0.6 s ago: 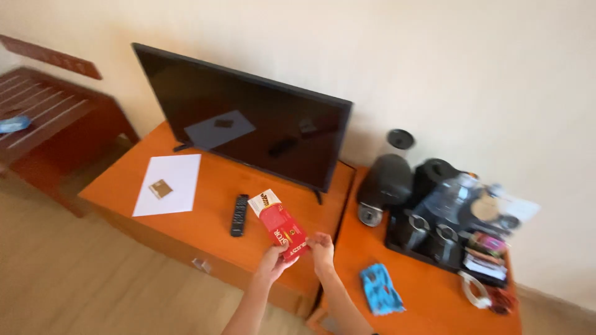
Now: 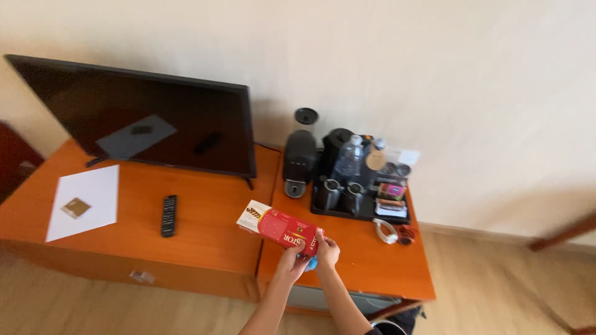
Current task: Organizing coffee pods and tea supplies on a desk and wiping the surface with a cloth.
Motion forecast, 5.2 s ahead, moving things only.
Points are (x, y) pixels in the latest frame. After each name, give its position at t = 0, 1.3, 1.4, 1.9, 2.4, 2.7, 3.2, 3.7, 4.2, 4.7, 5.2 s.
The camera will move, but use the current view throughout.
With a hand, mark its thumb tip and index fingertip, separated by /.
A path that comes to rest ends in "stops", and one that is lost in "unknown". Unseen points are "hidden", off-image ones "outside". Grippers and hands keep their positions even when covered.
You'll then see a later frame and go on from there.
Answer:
red Astor wafer box: (279, 228) (405, 270) (409, 268) (401, 262) (404, 268) stops
blue patterned cloth: (310, 264) (310, 264) (310, 264) (310, 264) (310, 264) (318, 258) (316, 258) (318, 231) (318, 232) (328, 236) (332, 242)
left hand: (303, 240)/(304, 234) (398, 274)/(383, 279) (384, 271)/(361, 272) (376, 267)/(369, 259) (367, 262)/(359, 259) (314, 245)/(309, 241) (306, 237)/(304, 236) (303, 215)/(302, 215) (305, 220)/(312, 211) (316, 227)/(316, 219) (317, 232)/(317, 224)
right hand: (319, 228)/(320, 235) (446, 266)/(447, 272) (448, 264)/(448, 269) (434, 257)/(435, 263) (430, 245)/(437, 241) (347, 253)/(351, 260) (329, 256)/(334, 256) (341, 223)/(348, 220) (341, 229)/(339, 224) (350, 236)/(346, 230) (353, 237)/(344, 230)

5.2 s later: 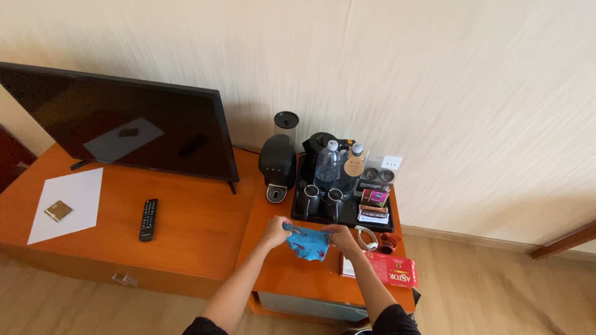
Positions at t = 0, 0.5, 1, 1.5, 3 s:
blue patterned cloth: (308, 242) (309, 239) (302, 264) (303, 264) (315, 237)
left hand: (291, 231)/(291, 224) (290, 241)/(291, 238) (287, 269)/(284, 266) (289, 257)/(280, 256) (300, 237)/(299, 234)
right hand: (328, 237)/(320, 230) (328, 244)/(326, 237) (320, 273)/(320, 267) (315, 263)/(326, 261) (330, 244)/(332, 243)

